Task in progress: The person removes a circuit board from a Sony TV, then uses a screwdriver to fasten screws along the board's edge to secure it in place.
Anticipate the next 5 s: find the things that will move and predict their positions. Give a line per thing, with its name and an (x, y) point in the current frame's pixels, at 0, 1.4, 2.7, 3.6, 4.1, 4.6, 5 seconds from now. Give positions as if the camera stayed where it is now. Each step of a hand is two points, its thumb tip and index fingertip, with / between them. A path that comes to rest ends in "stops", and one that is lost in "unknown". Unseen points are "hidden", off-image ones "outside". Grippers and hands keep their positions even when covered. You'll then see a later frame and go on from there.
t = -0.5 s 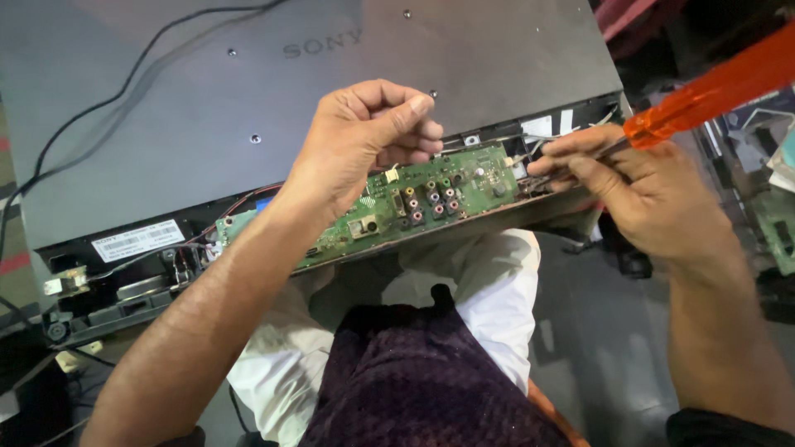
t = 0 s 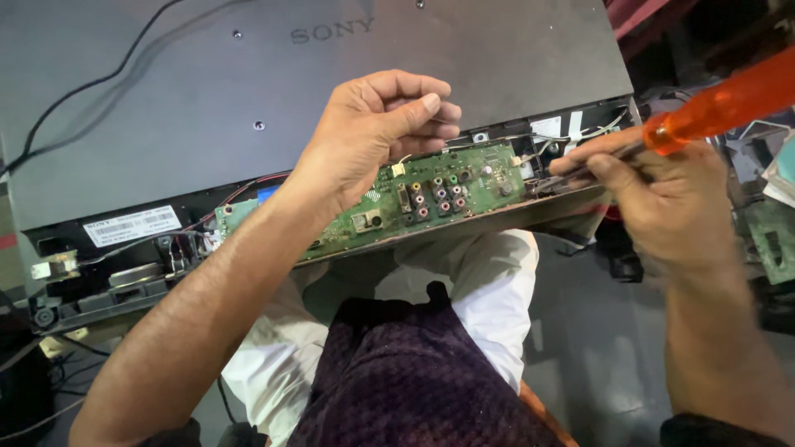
orange-handled screwdriver: (689, 120) (760, 125) (653, 141) (638, 135) (638, 138) (631, 147) (628, 134)
left hand: (429, 97)/(442, 91) (467, 138)/(476, 154) (463, 171)/(468, 171) (486, 206)/(488, 193) (494, 211)/(491, 196) (502, 210)/(495, 196) (509, 208)/(506, 194)
right hand: (585, 158)/(570, 158) (655, 129)/(626, 124) (530, 175)/(513, 180) (522, 179)/(509, 182) (519, 184)/(515, 178) (532, 186)/(517, 179) (527, 180)/(519, 172)

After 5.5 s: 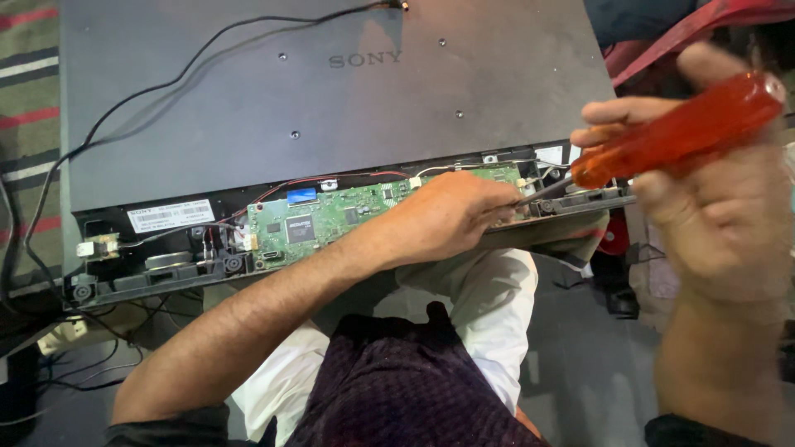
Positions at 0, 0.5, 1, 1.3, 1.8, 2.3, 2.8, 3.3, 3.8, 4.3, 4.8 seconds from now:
orange-handled screwdriver: (627, 153) (611, 148) (617, 157) (605, 155) (608, 155) (598, 158) (599, 157) (601, 151) stops
left hand: (519, 221)/(525, 210) (531, 212)/(528, 204) (538, 225)/(531, 213) (534, 212)/(523, 206) (537, 219)/(523, 210) (539, 210)/(523, 201) (536, 212)/(532, 202) (540, 207)/(531, 198) (540, 206)/(525, 203) (539, 206)/(532, 201) (533, 203)/(542, 188)
right hand: (614, 183)/(664, 78) (649, 153)/(709, 55) (653, 154)/(690, 69) (655, 157)/(679, 66) (632, 158)/(671, 71) (652, 159)/(671, 66) (623, 166)/(646, 83) (639, 131)/(669, 61) (626, 150)/(644, 75) (657, 151)/(645, 91) (660, 111)/(671, 72)

